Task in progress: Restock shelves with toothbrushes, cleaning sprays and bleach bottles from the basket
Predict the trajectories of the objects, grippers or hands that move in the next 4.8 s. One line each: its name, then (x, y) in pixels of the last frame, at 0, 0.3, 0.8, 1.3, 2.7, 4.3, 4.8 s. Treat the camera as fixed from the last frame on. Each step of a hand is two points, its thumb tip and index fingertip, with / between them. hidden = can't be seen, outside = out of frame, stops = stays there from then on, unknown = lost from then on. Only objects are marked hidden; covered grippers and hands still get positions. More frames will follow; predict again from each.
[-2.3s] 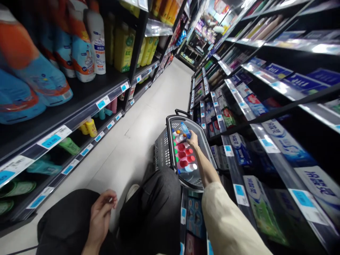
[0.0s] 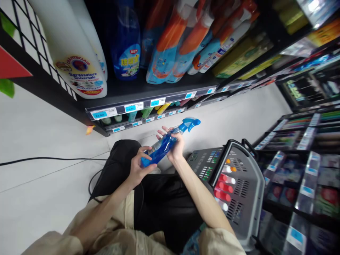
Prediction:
blue trigger spray bottle: (165, 146) (169, 148) (167, 149) (166, 133) (123, 66) stops
left hand: (156, 164)/(150, 160) (160, 170)/(164, 166) (159, 172)/(163, 170) (151, 167)/(157, 164) (157, 162)/(162, 159) unknown
right hand: (172, 134)/(171, 129) (177, 137)/(172, 129) (174, 138)/(169, 131) (157, 129)/(165, 121) (163, 77)/(172, 68) unknown

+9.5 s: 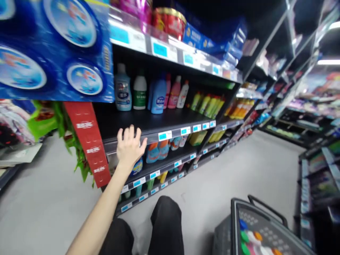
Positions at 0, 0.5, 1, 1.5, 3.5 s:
white disinfectant bottle with green label: hidden hidden hidden (181, 195) (142, 95)
left hand: (145, 139)/(139, 129) (144, 139)/(138, 129) (148, 146)/(144, 134) (193, 234)/(186, 214) (138, 127)/(133, 127)

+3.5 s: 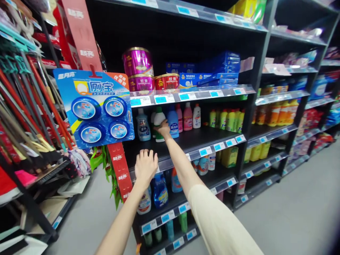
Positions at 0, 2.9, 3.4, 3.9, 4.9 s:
white disinfectant bottle with green label: hidden hidden hidden (278, 221) (199, 188)

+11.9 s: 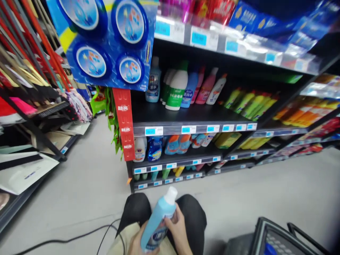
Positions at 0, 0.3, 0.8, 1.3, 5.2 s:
light blue bleach bottle with white cap: (158, 223) (163, 230) (160, 225) (166, 217) (192, 119)
left hand: (158, 251)/(158, 221) outside/(159, 233) (154, 241)/(155, 238) (156, 235)/(152, 214) (156, 254)/outside
right hand: (164, 217)/(167, 204) (173, 219)/(172, 213) (171, 213)/(169, 208) (162, 223)/(168, 203) (183, 154)/(181, 132)

